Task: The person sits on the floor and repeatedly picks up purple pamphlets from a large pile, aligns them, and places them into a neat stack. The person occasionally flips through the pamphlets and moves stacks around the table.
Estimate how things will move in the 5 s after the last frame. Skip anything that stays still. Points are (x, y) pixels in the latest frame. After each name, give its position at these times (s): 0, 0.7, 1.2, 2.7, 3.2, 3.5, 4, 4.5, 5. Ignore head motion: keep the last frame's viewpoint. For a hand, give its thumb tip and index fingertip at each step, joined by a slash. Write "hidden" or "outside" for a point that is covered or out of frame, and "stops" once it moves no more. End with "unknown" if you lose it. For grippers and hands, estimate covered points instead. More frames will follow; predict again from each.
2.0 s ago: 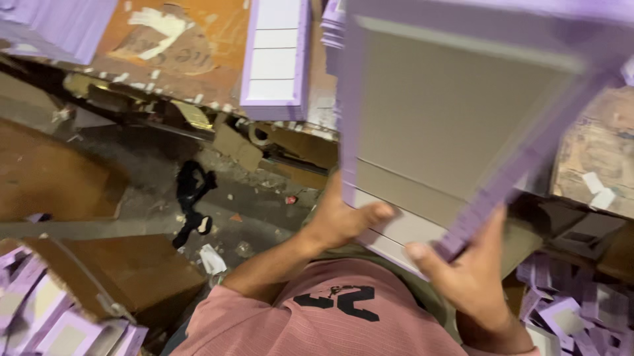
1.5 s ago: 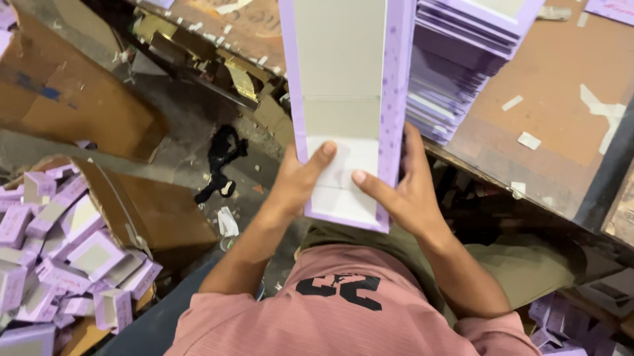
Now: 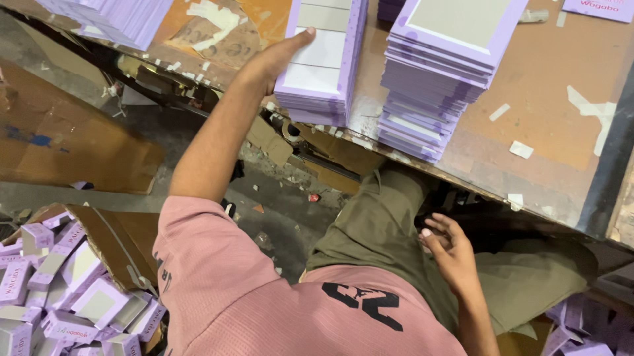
thick bundle of purple pamphlets: (320, 44) (426, 68) stops
left hand: (312, 38)/(314, 53) (253, 82)/(234, 66) (527, 310)/(527, 303) outside outside outside outside outside outside
right hand: (427, 234)/(433, 217) (449, 247)/(458, 232) outside unknown

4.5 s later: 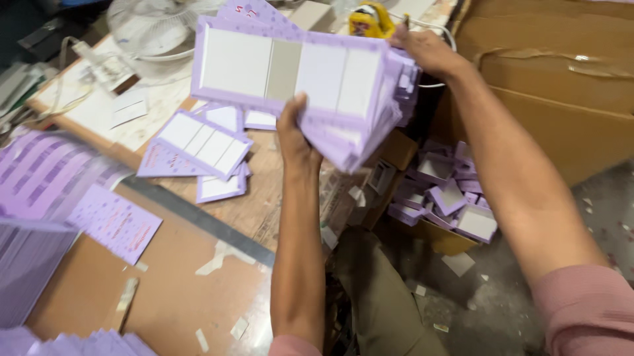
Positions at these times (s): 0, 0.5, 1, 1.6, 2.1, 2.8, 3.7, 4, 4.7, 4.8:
large stack of purple pamphlets: (302, 84) (139, 342) outside outside outside outside outside outside (259, 240) (252, 244)
left hand: (298, 98)/(305, 89) (250, 312)/(231, 291) outside outside/(188, 349) outside/(216, 336) outside/(160, 348) outside/(169, 326) (234, 348)/(176, 316) (263, 196)/(240, 213) (262, 200)/(233, 212)
right hand: (393, 29)/(389, 48) (268, 308)/(237, 202) outside/(222, 311) (259, 353)/(250, 339) outside/(249, 346) outside outside/(216, 293) (245, 322)/(245, 306) (263, 193)/(279, 174) (267, 198)/(282, 178)

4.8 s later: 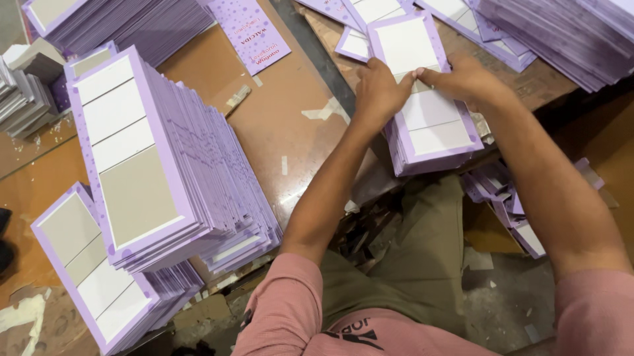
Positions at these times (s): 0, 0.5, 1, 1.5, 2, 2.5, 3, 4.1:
large stack of purple pamphlets: (424, 94) (427, 101) (401, 98) stops
purple pamphlet with white panels and grey strip: hidden (377, 90) (304, 132) (280, 145) stops
thin bunch of purple pamphlets: hidden hidden (409, 88) (467, 80) (391, 140) (383, 169) (392, 167) (445, 215)
purple pamphlet with grey and white panels: hidden hidden hidden hidden hidden (360, 178) (338, 178) (293, 147)
left hand: (415, 74)/(374, 70) (352, 80)/(343, 73) (315, 118)/(287, 100) (400, 104)/(389, 76) (395, 158)/(358, 106) (357, 180)/(334, 142) (325, 173)/(285, 155) (355, 134)/(351, 118)
right hand: (422, 75)/(440, 69) (441, 87)/(445, 84) (388, 126)/(435, 82) (465, 105)/(466, 58) (420, 215)/(401, 145) (410, 226)/(375, 173) (419, 217)/(383, 181) (467, 287)/(431, 206)

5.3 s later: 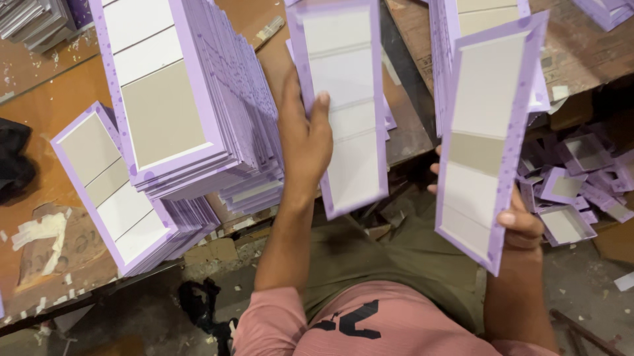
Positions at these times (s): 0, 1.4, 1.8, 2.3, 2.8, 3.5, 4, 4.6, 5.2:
thin bunch of purple pamphlets: (485, 143) (416, 160) (338, 65) (345, 57) (349, 61) (360, 39) (354, 5) (414, 48) outside
left hand: (328, 95)/(310, 59) (381, 96)/(368, 55) (330, 78)/(294, 73) (343, 70)/(316, 78) (338, 54)/(311, 72) (335, 56)/(318, 47) (337, 68)/(323, 71) (336, 136)/(315, 114) outside
right hand: (494, 217)/(467, 138) (450, 205)/(437, 178) (363, 95)/(374, 66) (351, 80)/(368, 58) (356, 62)/(362, 57) (368, 80)/(380, 27) (370, 86)/(377, 40) (407, 125)/(402, 61) (212, 294)/(169, 252)

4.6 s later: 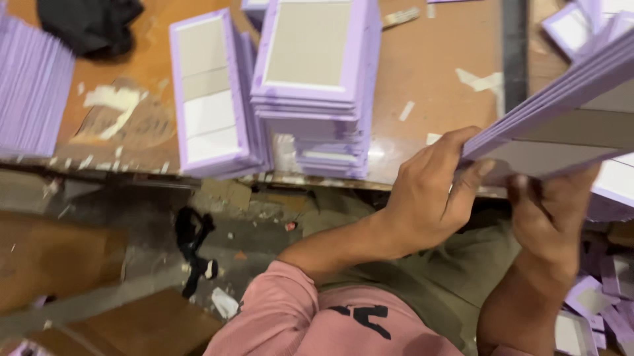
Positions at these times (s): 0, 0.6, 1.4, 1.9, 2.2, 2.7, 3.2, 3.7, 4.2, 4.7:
large stack of purple pamphlets: (609, 183) (609, 183) (609, 183) (629, 147) (619, 142) (617, 141) (615, 139) (611, 120) (532, 125) (545, 142)
thin bunch of purple pamphlets: (565, 124) (143, 119) (214, 108) stops
left hand: (481, 164)/(468, 136) (113, 157)/(102, 127) (192, 150)/(160, 146) (595, 170)/(569, 156) (585, 174)/(566, 164) (592, 166)/(567, 166) (589, 164)/(565, 161) (558, 168)/(544, 119) (495, 173)/(482, 126) (488, 147)/(477, 118)
right hand: (516, 185)/(553, 129) (289, 243)/(271, 187) (439, 237)/(437, 212) (624, 189)/(631, 200) (601, 178)/(625, 191) (608, 170)/(617, 188) (616, 163)/(615, 189) (607, 151)/(618, 134) (490, 167)/(535, 143) (511, 180)/(527, 159)

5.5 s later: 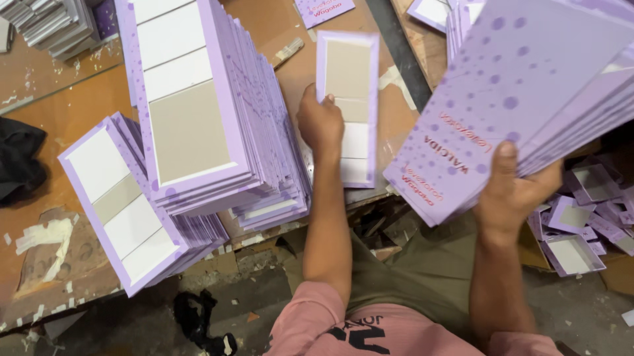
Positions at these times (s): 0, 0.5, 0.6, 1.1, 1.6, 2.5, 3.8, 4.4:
large stack of purple pamphlets: (505, 109) (475, 145) (479, 147) (441, 151) (488, 145) (477, 134) (444, 132) (442, 145)
purple pamphlet with grey and white panels: (347, 109) (345, 124) stops
purple pamphlet with white panels: (490, 109) (451, 140) (431, 134) (473, 155) (456, 176) (342, 104) stops
left hand: (332, 97)/(322, 85) (408, 136)/(397, 128) (398, 124)/(390, 119) (496, 189)/(470, 171) (464, 213)/(404, 144) (420, 146)/(403, 109) (433, 177)/(385, 104) (434, 192)/(396, 117)
right hand: (505, 146)/(516, 129) (486, 150)/(479, 131) (487, 150)/(477, 132) (469, 152)/(462, 138) (481, 161)/(475, 147) (505, 143)/(490, 127) (451, 165)/(422, 127) (432, 176)/(410, 140)

